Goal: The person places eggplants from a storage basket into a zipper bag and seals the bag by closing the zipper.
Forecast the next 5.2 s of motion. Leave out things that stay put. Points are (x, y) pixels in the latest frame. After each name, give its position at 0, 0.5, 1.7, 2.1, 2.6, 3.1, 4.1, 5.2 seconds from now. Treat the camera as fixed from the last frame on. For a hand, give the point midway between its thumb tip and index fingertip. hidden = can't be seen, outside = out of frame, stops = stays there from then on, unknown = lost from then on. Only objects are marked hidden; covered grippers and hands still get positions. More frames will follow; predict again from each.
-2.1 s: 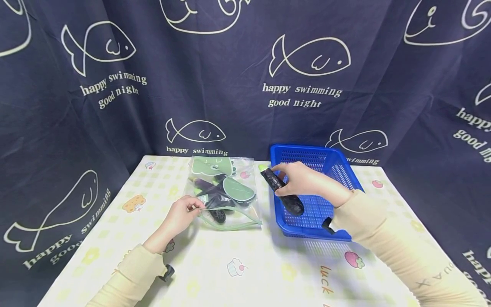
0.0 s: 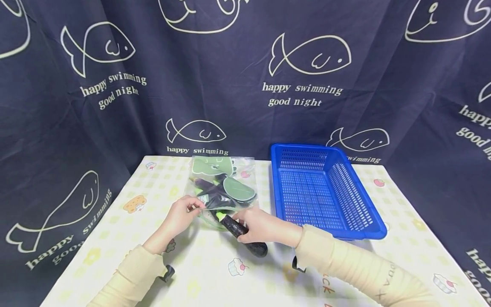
dark eggplant with green stem: (242, 234) (238, 237) (228, 235) (228, 235) (229, 236) (229, 234) (224, 230) (217, 225)
right hand: (240, 231) (235, 234) (226, 232) (226, 235) (236, 246) (240, 248) (234, 241) (226, 236)

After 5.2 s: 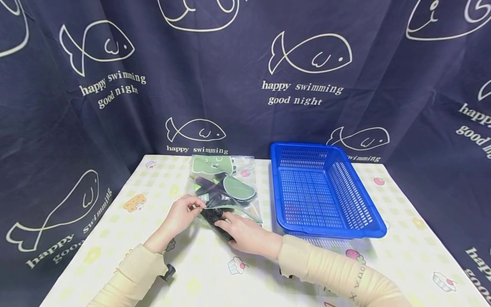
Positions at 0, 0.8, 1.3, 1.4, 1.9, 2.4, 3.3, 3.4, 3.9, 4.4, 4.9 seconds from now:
dark eggplant with green stem: (218, 223) (216, 222) (214, 219) (214, 218) (210, 214) (210, 213) (211, 213) (210, 213) (205, 206) (200, 201) (200, 202)
right hand: (227, 234) (229, 237) (225, 231) (224, 231) (219, 227) (219, 227) (228, 236) (227, 235) (223, 230) (219, 227) (222, 217)

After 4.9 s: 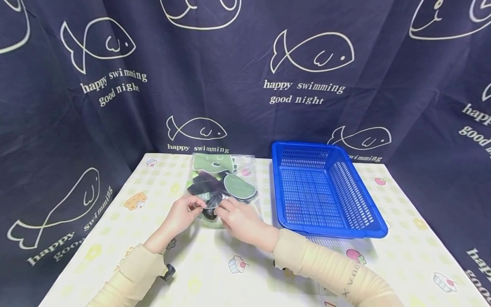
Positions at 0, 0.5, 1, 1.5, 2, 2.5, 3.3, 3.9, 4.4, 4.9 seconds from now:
left hand: (207, 209) (205, 214) (189, 218) (183, 222) stops
right hand: (223, 216) (229, 211) (230, 212) (223, 221) (205, 226) (193, 220) (183, 218) (185, 221) (194, 220) (199, 220)

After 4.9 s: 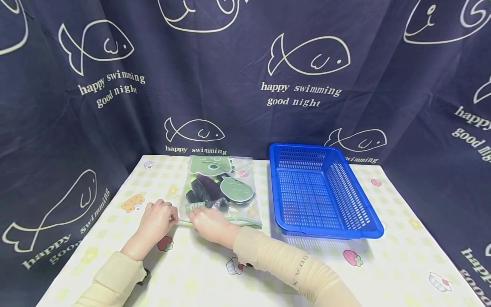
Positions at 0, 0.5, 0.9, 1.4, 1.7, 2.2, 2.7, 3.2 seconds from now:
right hand: (197, 221) (203, 223) (210, 224) (219, 225) (226, 225) (237, 226) (245, 226) (251, 225)

